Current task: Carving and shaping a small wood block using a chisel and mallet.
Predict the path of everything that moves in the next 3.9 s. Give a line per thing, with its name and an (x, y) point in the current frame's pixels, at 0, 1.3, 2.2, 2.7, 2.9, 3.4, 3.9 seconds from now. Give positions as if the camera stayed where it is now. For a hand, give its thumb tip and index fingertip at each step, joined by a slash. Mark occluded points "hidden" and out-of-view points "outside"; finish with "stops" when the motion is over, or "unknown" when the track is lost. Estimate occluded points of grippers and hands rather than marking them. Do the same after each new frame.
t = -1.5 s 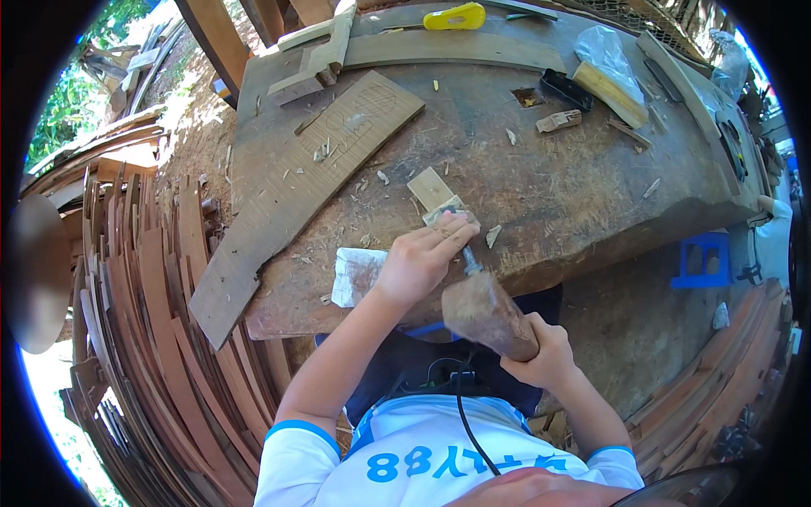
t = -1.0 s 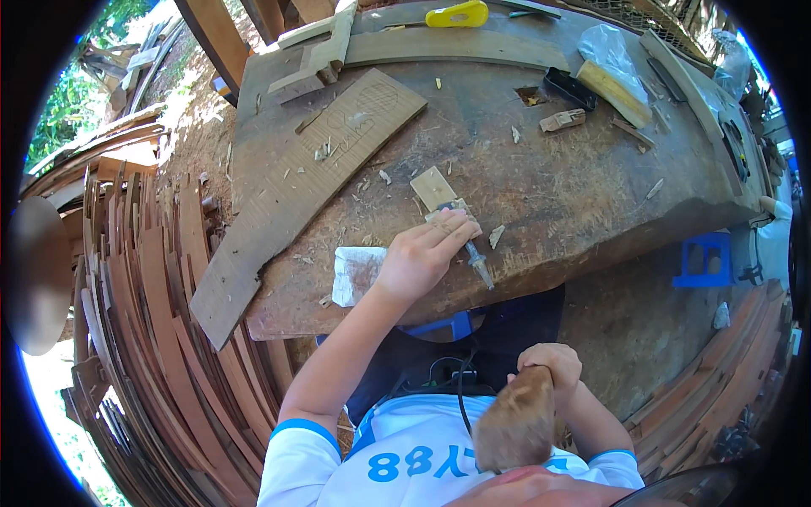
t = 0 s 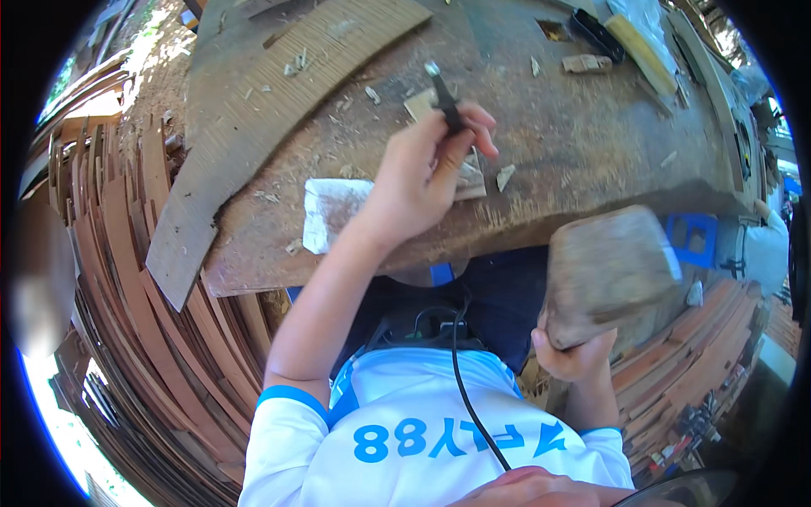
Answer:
metal chisel: (454, 120) (486, 143) (509, 181) (515, 185) (506, 179) (510, 184) (513, 190)
wooden mallet: (596, 289) (623, 231) (595, 302) (599, 299) (578, 271) (578, 277) (591, 289)
left hand: (464, 151)/(481, 128) (487, 143)/(511, 139) (511, 202)/(522, 175) (525, 213)/(530, 192) (525, 218)/(529, 198) (522, 223)/(526, 203) (520, 226)/(527, 203)
right hand: (538, 336)/(560, 296) (571, 313)/(607, 232) (526, 330)/(553, 295) (540, 317)/(557, 300) stops

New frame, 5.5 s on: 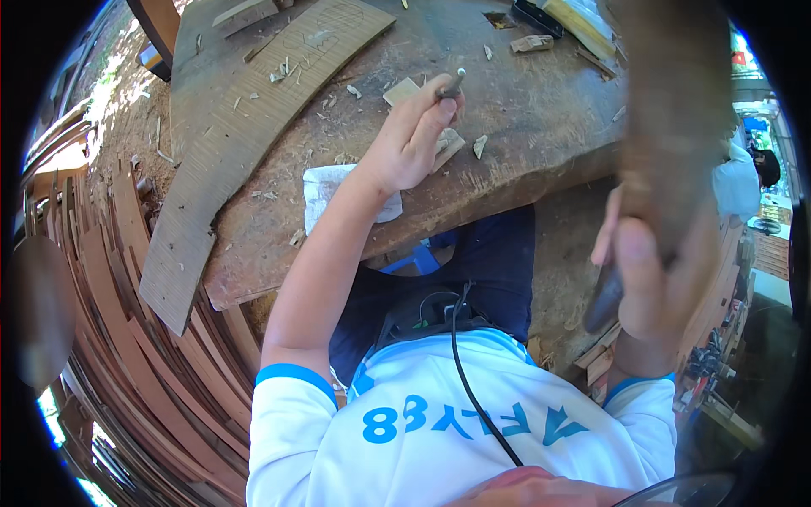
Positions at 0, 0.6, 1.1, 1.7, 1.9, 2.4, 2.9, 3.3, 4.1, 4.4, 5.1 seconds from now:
metal chisel: (441, 101) (444, 109) (433, 113) (463, 149) (465, 145) (465, 146) (475, 154) (471, 153) (482, 152) (487, 148) (492, 147)
wooden mallet: (665, 158) (609, 153) (522, 162) (532, 202) (562, 231) (538, 225) (540, 236) (560, 276) (572, 253) (571, 242) (591, 253)
left hand: (451, 105)/(461, 104) (452, 112)/(460, 110) (446, 114)/(462, 104) (474, 160)/(476, 144) (475, 168)/(478, 150) (482, 178)/(483, 158) (486, 182)/(486, 165) (483, 183)/(479, 163) (496, 182)/(489, 163) (504, 177)/(498, 155) (506, 171)/(502, 150)
right hand: (598, 212)/(620, 147) (534, 212)/(565, 165) (507, 200)/(537, 175) (511, 261)/(526, 217) (513, 270)/(528, 226) (514, 267)/(527, 233) (516, 269)/(520, 257) (522, 288)/(526, 274) (530, 291)/(546, 249) (526, 293)/(550, 239) (539, 285)/(557, 231)

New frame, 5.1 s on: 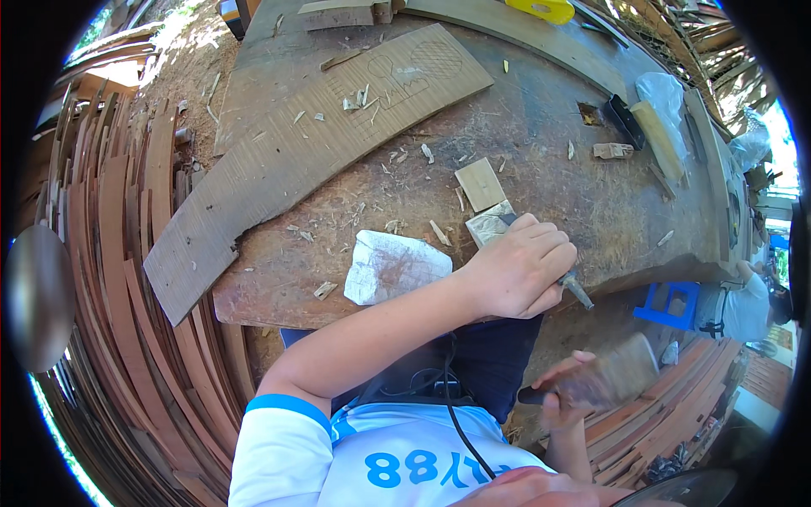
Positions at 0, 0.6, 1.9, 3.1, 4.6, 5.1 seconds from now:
metal chisel: (546, 260) (541, 260) (534, 244) (543, 244) (503, 175) (502, 212)
wooden mallet: (596, 380) (583, 349) (557, 321) (586, 341) (637, 341) (569, 329)
left hand: (550, 287)/(555, 267) (544, 295)/(552, 271) (540, 284)/(544, 260) (548, 267)/(550, 249) (524, 200)/(494, 196) (546, 221)/(541, 228)
right hand: (538, 395)/(573, 349) (538, 368)/(551, 356) (518, 346)/(536, 332) (535, 353)/(546, 334) (619, 362)/(657, 282) (538, 368)/(579, 318)

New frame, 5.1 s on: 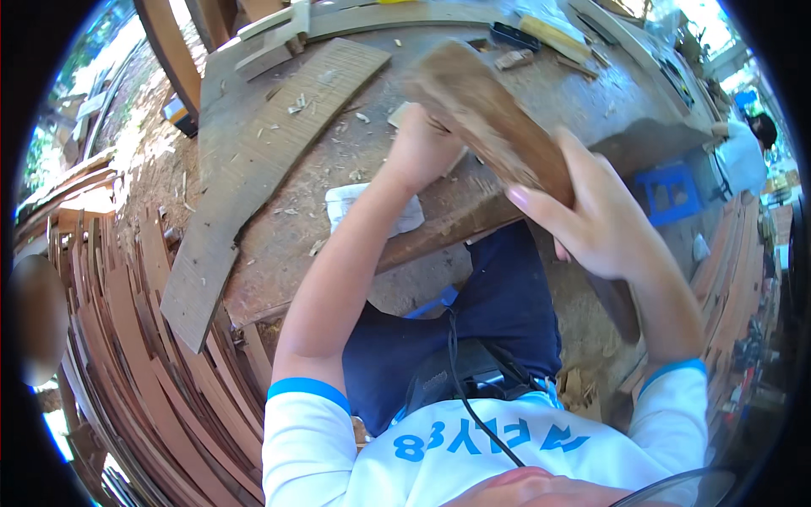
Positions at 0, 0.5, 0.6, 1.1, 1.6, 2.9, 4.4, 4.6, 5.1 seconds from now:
metal chisel: (431, 124) (479, 140) (474, 144) (482, 141) (486, 154) (506, 132) (503, 142) (493, 143) (486, 147)
wooden mallet: (526, 158) (576, 219) (551, 219) (607, 268) (582, 231) (579, 203) (602, 208) (579, 208) (591, 208)
left hand: (469, 114)/(467, 119) (486, 152)/(482, 145) (488, 154)/(483, 146) (491, 155)/(486, 150) (498, 171)/(497, 161) (524, 129)/(521, 126) (516, 145)/(513, 143) (506, 147)/(506, 145) (498, 158)/(499, 147)
right hand: (517, 198)/(536, 156) (558, 247)/(564, 207) (548, 247)/(561, 204) (545, 289)/(563, 236) (546, 264)/(569, 221) (577, 204)/(578, 170) (593, 224)/(597, 188) (570, 231)/(577, 196) (561, 235)/(585, 188)

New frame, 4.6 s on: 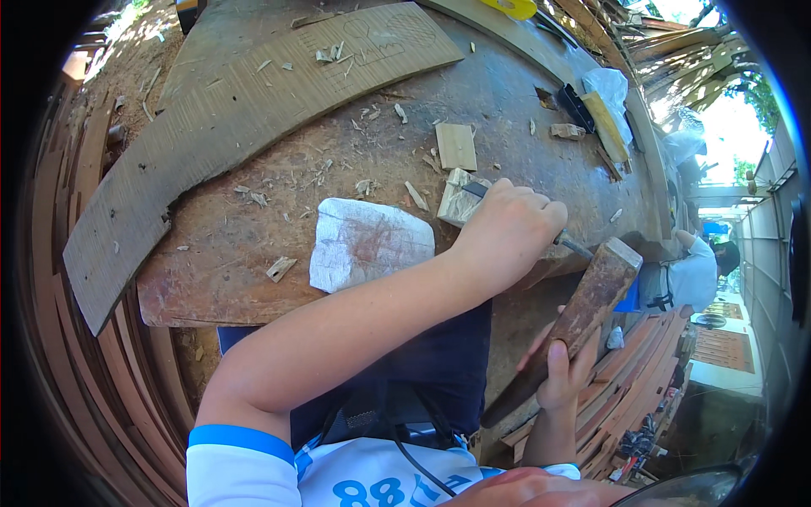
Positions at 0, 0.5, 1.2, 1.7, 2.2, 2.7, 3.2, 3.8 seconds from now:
metal chisel: (528, 221) (518, 219) (523, 236) (545, 201) (554, 193) (555, 208) (529, 212) (492, 207)
wooden mallet: (577, 322) (589, 329) (565, 322) (581, 329) (661, 335) (637, 317) (587, 333) (558, 307)
left hand: (539, 231)/(542, 230) (523, 235)/(533, 229) (526, 249)/(534, 246) (556, 212)/(557, 204) (560, 201)/(565, 197) (562, 218)/(567, 214) (544, 229)/(547, 225) (508, 223)/(515, 222)
right hand: (565, 345)/(574, 304) (555, 345)/(589, 305) (555, 337)/(566, 300) (585, 324)/(591, 294) (673, 345)/(684, 277) (638, 332)/(648, 278) (571, 347)/(597, 303) (532, 328)/(569, 284)

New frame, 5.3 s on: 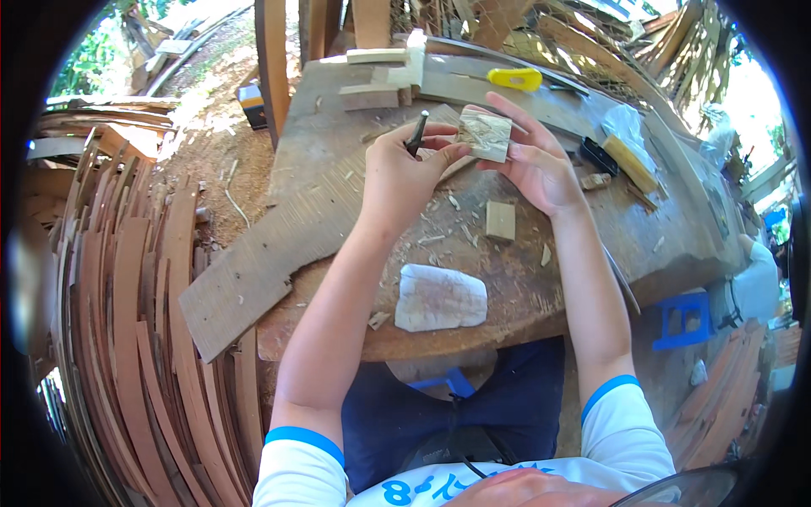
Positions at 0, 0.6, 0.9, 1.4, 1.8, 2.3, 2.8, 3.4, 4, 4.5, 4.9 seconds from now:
metal chisel: (414, 142) (411, 157) (406, 156) (408, 151) (382, 152) (389, 144) (412, 155) (433, 169) (393, 147) (388, 141) (409, 152)
small carved wood block: (484, 134) (486, 132) (499, 128) (475, 135) (464, 159) (448, 205) (451, 243) (439, 250) (426, 211) (419, 198) (417, 214)
left hand: (463, 148)/(456, 133) (452, 148)/(452, 139) (443, 138)/(440, 132) (452, 147)/(441, 135) (376, 106)/(402, 118) (365, 99)/(391, 123) (404, 109)/(415, 145) (408, 117)/(427, 157) (364, 96)/(392, 138) (366, 103)/(403, 150) (408, 101)/(430, 159)
right hand: (517, 144)/(489, 98) (495, 146)/(468, 106) (504, 148)/(483, 105) (481, 165)/(472, 105) (469, 168)/(467, 135) (445, 187)/(442, 176) (455, 243)/(478, 223) (460, 270)/(443, 224) (462, 228)/(427, 171) (457, 205)/(420, 154) (447, 206)/(424, 175)

